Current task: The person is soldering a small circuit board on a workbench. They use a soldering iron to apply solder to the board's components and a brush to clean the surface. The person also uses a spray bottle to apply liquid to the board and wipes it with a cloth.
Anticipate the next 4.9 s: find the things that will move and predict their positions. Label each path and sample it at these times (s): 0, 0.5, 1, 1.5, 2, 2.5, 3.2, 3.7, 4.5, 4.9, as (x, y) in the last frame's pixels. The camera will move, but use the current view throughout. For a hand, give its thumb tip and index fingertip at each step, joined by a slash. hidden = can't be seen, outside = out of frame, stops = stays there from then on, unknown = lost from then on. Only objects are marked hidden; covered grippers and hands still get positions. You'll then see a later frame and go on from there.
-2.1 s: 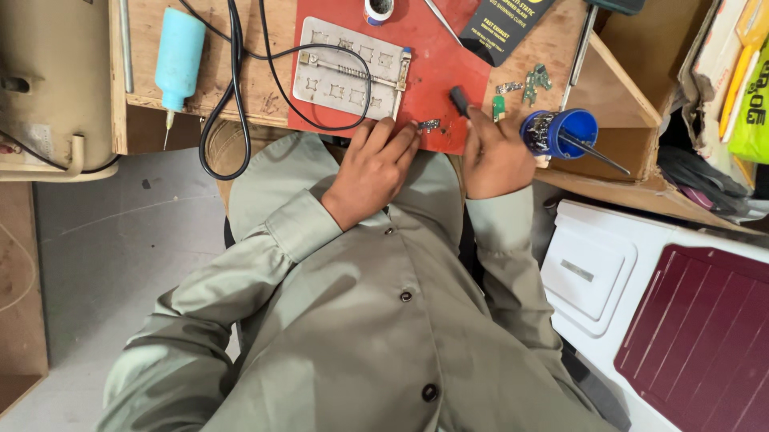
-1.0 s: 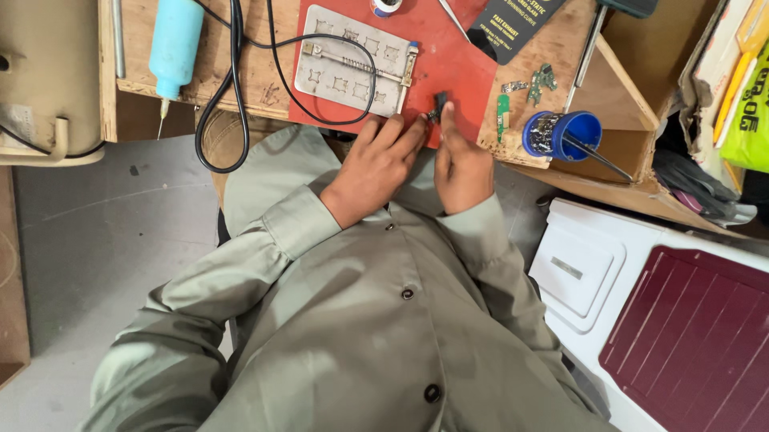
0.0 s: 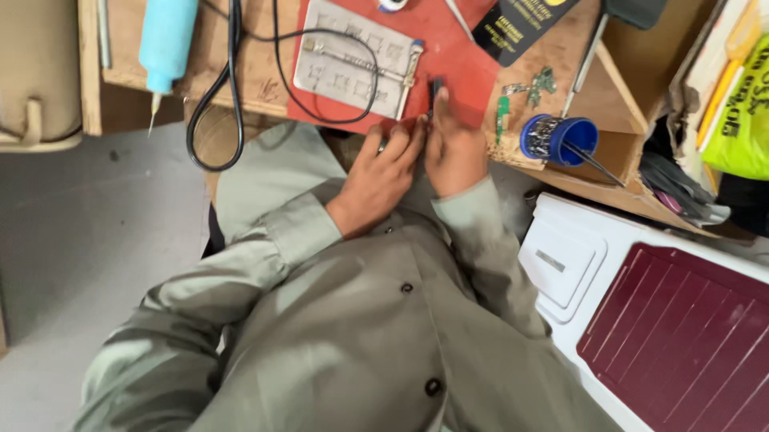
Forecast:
black cleaning brush: (435, 101) (436, 99) (425, 88) (551, 84) (492, 124) (440, 119) (440, 107) (431, 132) (491, 46) (455, 41)
black 6D screen protector card: (529, 12) (529, 12) (529, 12) (529, 12) (529, 12) (529, 12) (529, 12) (529, 12) (529, 12) (555, 2)
left hand: (405, 174)/(415, 137) (402, 177)/(408, 145) (403, 173)/(407, 146) (409, 165)/(423, 138) (419, 144)/(422, 135) (408, 175)/(414, 147) (406, 174)/(410, 151) stops
right hand: (442, 139)/(444, 106) (438, 141)/(445, 100) (428, 129)/(434, 94) (542, 107)/(561, 70) (492, 140)/(505, 107) (441, 151)/(451, 110) (441, 142)/(445, 104) (441, 143)/(436, 114) (483, 76)/(493, 16) (510, 26)/(530, 20)

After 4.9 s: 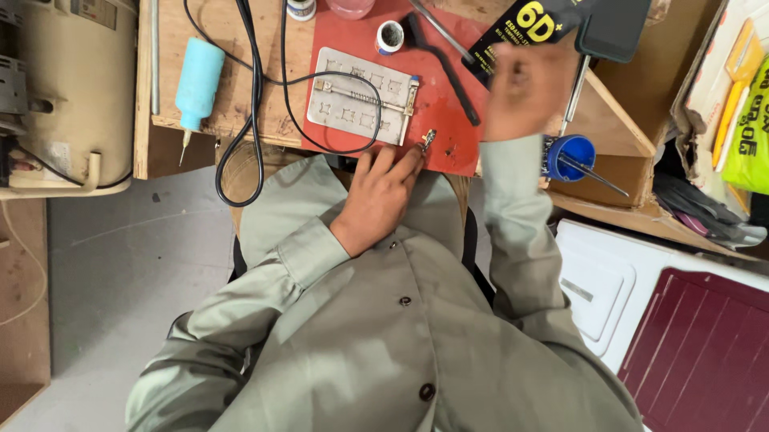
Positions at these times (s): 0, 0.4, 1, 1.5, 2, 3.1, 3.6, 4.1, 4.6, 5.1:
black 6D screen protector card: (526, 31) (500, 24) (520, 30) (476, 150) (452, 129) (458, 184) (448, 195) (469, 191) stops
right hand: (494, 54)/(511, 48) (515, 35)/(568, 28) (517, 22)/(530, 16) (491, 159)/(477, 127) (475, 144)/(459, 112) (466, 146)/(467, 132) (455, 149)/(446, 137) (472, 157)/(470, 145) (481, 156)/(483, 142) (476, 160)/(480, 159)

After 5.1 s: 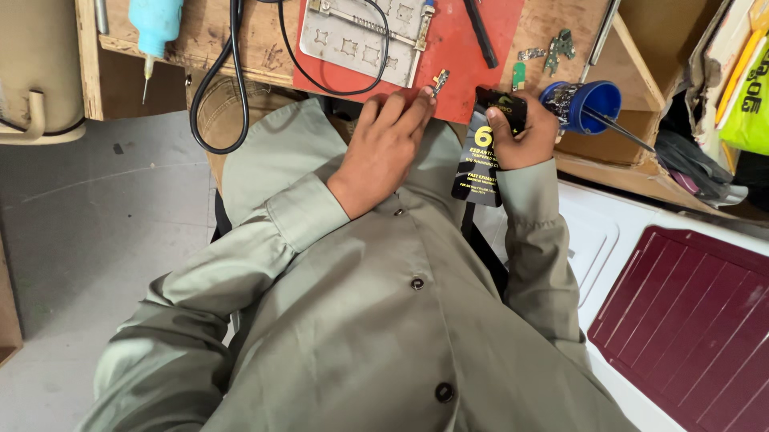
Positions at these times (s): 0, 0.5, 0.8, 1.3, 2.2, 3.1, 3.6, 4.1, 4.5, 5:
black 6D screen protector card: (487, 146) (481, 145) (497, 149) (466, 148) (505, 121) outside stops
right hand: (491, 110)/(496, 109) (478, 109)/(488, 108) (495, 112)/(500, 106) (466, 114)/(473, 112) (514, 76)/(516, 59) outside unknown

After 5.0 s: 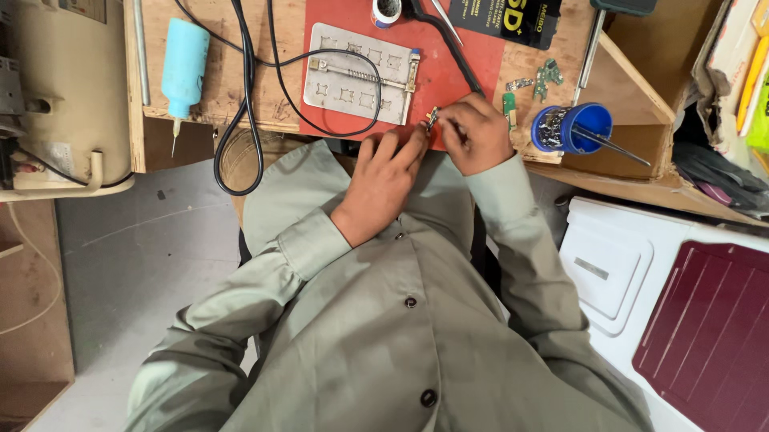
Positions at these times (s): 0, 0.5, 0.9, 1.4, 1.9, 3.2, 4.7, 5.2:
right hand: (445, 120)/(443, 112) (458, 109)/(455, 103) (453, 108)/(452, 103) (460, 108)/(461, 104) (451, 113)/(445, 106) (463, 121)/(453, 107) (462, 96)/(460, 93) (470, 92)/(465, 79)

